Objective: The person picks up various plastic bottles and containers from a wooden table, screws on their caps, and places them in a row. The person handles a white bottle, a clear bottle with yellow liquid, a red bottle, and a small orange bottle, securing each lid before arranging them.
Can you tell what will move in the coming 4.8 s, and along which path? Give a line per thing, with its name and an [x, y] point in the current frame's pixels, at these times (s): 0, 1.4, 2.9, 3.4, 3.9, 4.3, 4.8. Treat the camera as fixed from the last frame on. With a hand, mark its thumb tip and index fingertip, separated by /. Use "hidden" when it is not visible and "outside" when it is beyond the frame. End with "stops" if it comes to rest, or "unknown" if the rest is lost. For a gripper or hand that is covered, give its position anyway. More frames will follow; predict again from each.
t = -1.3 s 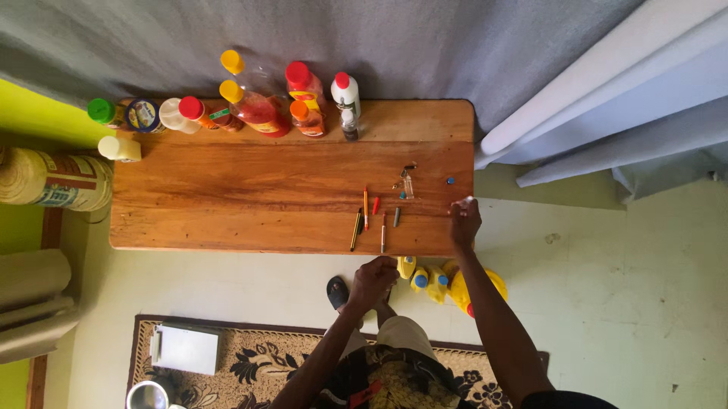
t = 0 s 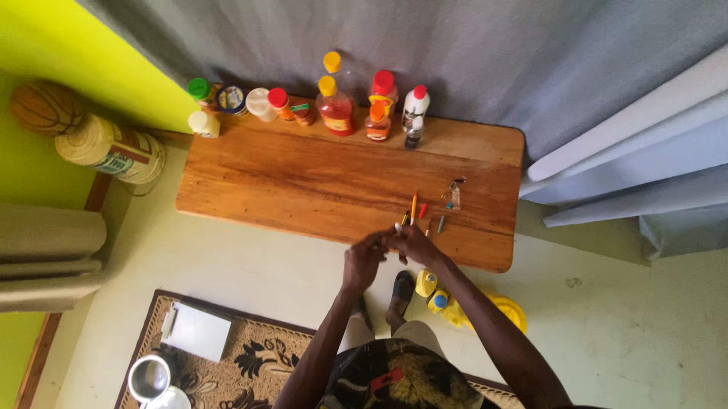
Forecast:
tiny clear bottle: [398, 231] [339, 226] [333, 239] [332, 242] [336, 247] [325, 251] [320, 245]
small blue cap: hidden [328, 198] hidden hidden [348, 229] [339, 233] [330, 226]
left hand: [376, 248]/[385, 234] [311, 223]/[309, 210] [327, 223]/[324, 219] [324, 233]/[329, 224] [322, 230]/[329, 221] [308, 236]/[316, 219] [311, 242]/[317, 242]
right hand: [387, 239]/[385, 240] [343, 232]/[341, 223] [330, 245]/[331, 235] [337, 247]/[337, 239] [343, 241]/[337, 244] [334, 245]/[326, 247] [332, 244]/[325, 250]

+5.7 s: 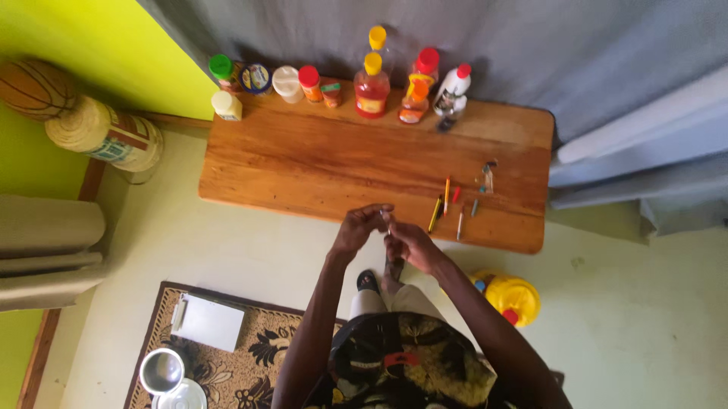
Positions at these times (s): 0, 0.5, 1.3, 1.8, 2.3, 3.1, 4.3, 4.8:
small cream-white jar: [226, 106] [226, 106] [278, 140] [468, 161] [504, 107] [483, 111] stops
tiny clear bottle: [388, 224] [386, 208] hidden hidden [588, 95] [552, 106] [513, 105] [508, 106]
small blue cap: [384, 215] [387, 200] [384, 177] [517, 158] [593, 89] [553, 100] [515, 100] [510, 102]
left hand: [385, 214]/[391, 206] [286, 173]/[265, 168] [287, 150]/[262, 142] [476, 176]/[456, 154] [511, 115]/[492, 96] [485, 179]/[474, 166] [434, 190]/[429, 178] [427, 197]/[419, 185]
right hand: [396, 222]/[386, 229] [393, 228]/[393, 230] [376, 217]/[374, 223] [469, 191]/[480, 175] [517, 124]/[523, 112] [488, 140]/[497, 130] [466, 137]/[475, 130] [467, 143]/[481, 135]

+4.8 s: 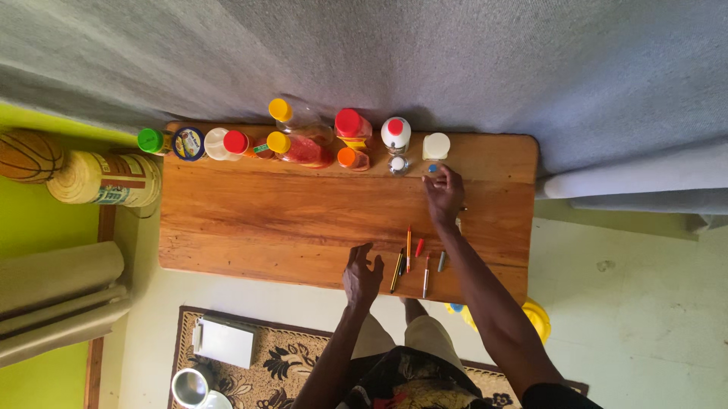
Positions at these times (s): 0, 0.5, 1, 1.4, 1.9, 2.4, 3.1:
left hand: [379, 258]/[369, 245] [376, 263]/[367, 251] [360, 277]/[351, 264] [362, 275]/[352, 261] [364, 277]/[355, 262] [366, 277]/[357, 263] [365, 218]/[366, 203]
right hand: [425, 180]/[440, 169] [389, 182]/[407, 163] [387, 178]/[399, 162] [388, 182]/[401, 162] [386, 195]/[397, 179] [409, 204]/[414, 194] [463, 246]/[432, 215]

